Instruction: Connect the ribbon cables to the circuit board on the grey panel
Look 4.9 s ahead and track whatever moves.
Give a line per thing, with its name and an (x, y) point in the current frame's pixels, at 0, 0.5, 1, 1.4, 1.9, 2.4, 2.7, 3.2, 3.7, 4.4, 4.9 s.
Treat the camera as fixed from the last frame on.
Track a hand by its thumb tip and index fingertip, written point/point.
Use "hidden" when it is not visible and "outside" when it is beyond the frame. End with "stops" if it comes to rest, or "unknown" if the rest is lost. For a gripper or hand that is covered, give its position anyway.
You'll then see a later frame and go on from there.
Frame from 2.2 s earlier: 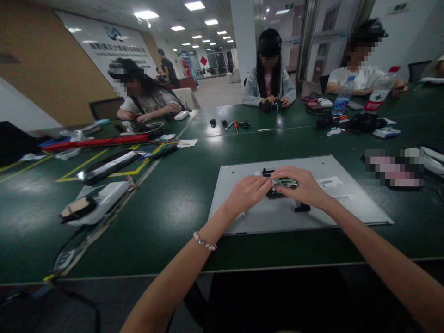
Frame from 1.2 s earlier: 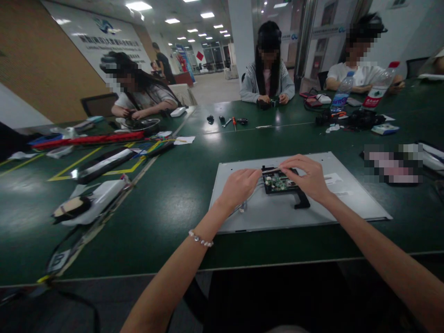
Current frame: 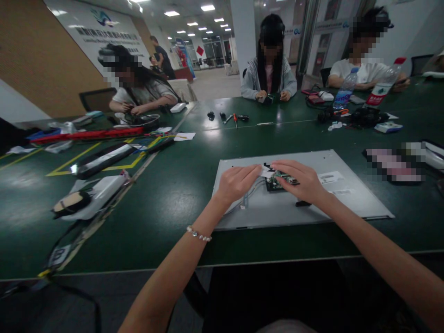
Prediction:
white tape strip: (268, 173) (271, 184) (262, 183) (263, 183) (263, 183) (263, 184) (264, 184) (265, 182) (265, 181) (262, 176) (256, 172)
left hand: (255, 175)/(261, 170) (258, 178)/(266, 174) (254, 176)/(263, 170) (254, 175)/(261, 171) (256, 176)/(263, 172) (255, 176)/(262, 172) (256, 176)/(263, 172) (256, 176)/(260, 174) (256, 176)/(260, 172) (250, 172)/(256, 166) (247, 170)/(253, 164)
right hand: (280, 179)/(270, 169) (289, 165)/(279, 163) (288, 161)/(282, 162) (286, 166)/(281, 165) (286, 163)/(282, 165) (278, 167)/(278, 164) (280, 165)/(278, 166) (283, 161)/(280, 161) (285, 165)/(281, 166) (272, 176)/(262, 164) (271, 179)/(260, 181)

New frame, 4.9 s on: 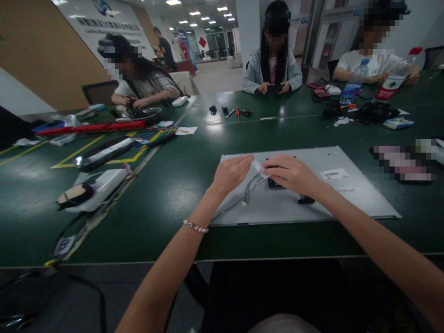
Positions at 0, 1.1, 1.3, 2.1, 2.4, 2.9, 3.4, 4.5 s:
white tape strip: (258, 167) (252, 179) (254, 182) (253, 182) (254, 182) (250, 176) hidden (255, 183)
grey wire bundle: (248, 192) (247, 192) (246, 195) (245, 195) (244, 196) (217, 222) (217, 222) (249, 196)
left hand: (248, 165)/(255, 159) (244, 160)/(249, 157) (254, 177)/(258, 178) (251, 186)/(254, 179) (253, 186)/(254, 179) (254, 189)/(257, 184) (258, 189)/(254, 182) (258, 220)/(257, 208)
right hand: (273, 175)/(262, 177) (262, 185)/(256, 187) (260, 189)/(257, 192) (256, 226)/(256, 198) (255, 242)/(256, 197) (254, 232)/(254, 196) (260, 225)/(257, 201) (353, 199)/(350, 184)

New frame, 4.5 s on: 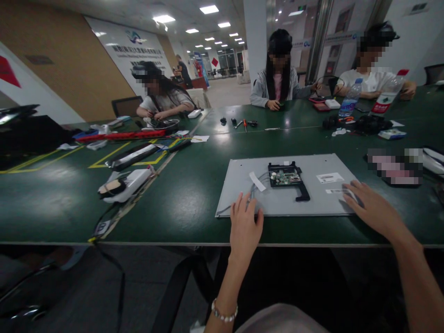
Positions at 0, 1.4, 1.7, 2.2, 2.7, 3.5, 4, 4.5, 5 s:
grey flat panel: (289, 186) (230, 182) (221, 182) (217, 182) stops
green circuit board in black bracket: (284, 177) (228, 174) (218, 174) (214, 173) (214, 174) (214, 174) (214, 175) (210, 167) (210, 167)
white tape strip: (257, 181) (200, 181) (190, 179) (184, 175) (184, 179) stops
grey wire bundle: (253, 190) (192, 189) (182, 187) (178, 186) stops
left hand: (259, 210)/(259, 202) (260, 210)/(253, 197) (259, 211)/(253, 198) (258, 213)/(253, 199) (259, 212)/(255, 201) (259, 214)/(257, 203) (222, 194)/(221, 183) (222, 177)/(219, 175) (230, 178)/(218, 171)
right hand: (346, 198)/(344, 186) (275, 208)/(270, 190) (264, 209)/(260, 190) (261, 207)/(256, 190) (264, 206)/(255, 187) (265, 209)/(257, 191) stops

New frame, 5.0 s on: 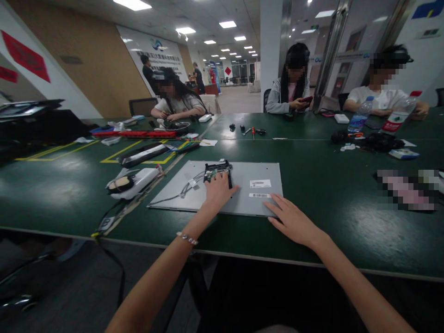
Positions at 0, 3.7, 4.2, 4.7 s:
left hand: (236, 184)/(226, 176) (210, 168)/(211, 168) (210, 169)/(211, 167) (189, 171)/(185, 170)

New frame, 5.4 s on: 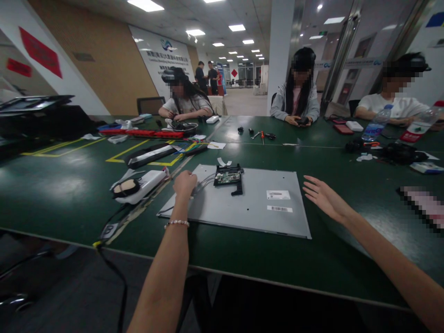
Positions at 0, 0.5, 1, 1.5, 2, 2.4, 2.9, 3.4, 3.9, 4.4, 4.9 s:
grey flat panel: (240, 198) (256, 202) (274, 206) (299, 209) (306, 210) stops
green circuit board in black bracket: (228, 177) (240, 178) (256, 182) (275, 185) (283, 185) (285, 185) (285, 185) (284, 185) (295, 191) (303, 197) (303, 197)
grey wire bundle: (196, 190) (208, 195) (226, 197) (247, 201) (259, 202) (272, 215) stops
left hand: (194, 177)/(193, 175) (197, 176)/(197, 177) (210, 177)/(212, 178) (226, 177)/(228, 181) (238, 181)/(238, 184) (242, 182)/(240, 185) (241, 183)/(241, 185) (240, 183)/(240, 185) (240, 184)/(241, 185) (250, 178)/(251, 172) (265, 201)/(267, 184)
right hand: (313, 180)/(305, 176) (325, 176)/(318, 174) (337, 175)/(333, 172) (351, 178)/(351, 174) (355, 180)/(360, 174) (355, 182)/(361, 175) (333, 181)/(334, 163) (293, 197)/(283, 168) (305, 205)/(295, 174) (315, 211)/(308, 180) (316, 210)/(308, 180)

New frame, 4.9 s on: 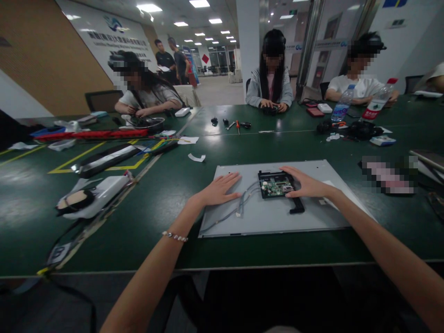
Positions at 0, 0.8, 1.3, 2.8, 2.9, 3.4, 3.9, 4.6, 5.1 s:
short white ribbon cable: hidden hidden hidden hidden hidden (270, 168) (285, 166) hidden hidden
left hand: (240, 195)/(242, 177) (267, 203)/(268, 168) (266, 204)/(266, 169) (256, 166)/(258, 167) (263, 172)/(267, 171) (262, 173)/(266, 168) (259, 179)/(258, 180) (275, 189)/(270, 171) (275, 189)/(271, 172)
right hand: (288, 196)/(280, 168) (289, 197)/(280, 169) (288, 193)/(281, 168) (290, 176)/(284, 166) (289, 175)/(281, 167) (273, 169)/(270, 169) (287, 167)/(282, 167) (287, 170)/(280, 170) (302, 175)/(298, 174)

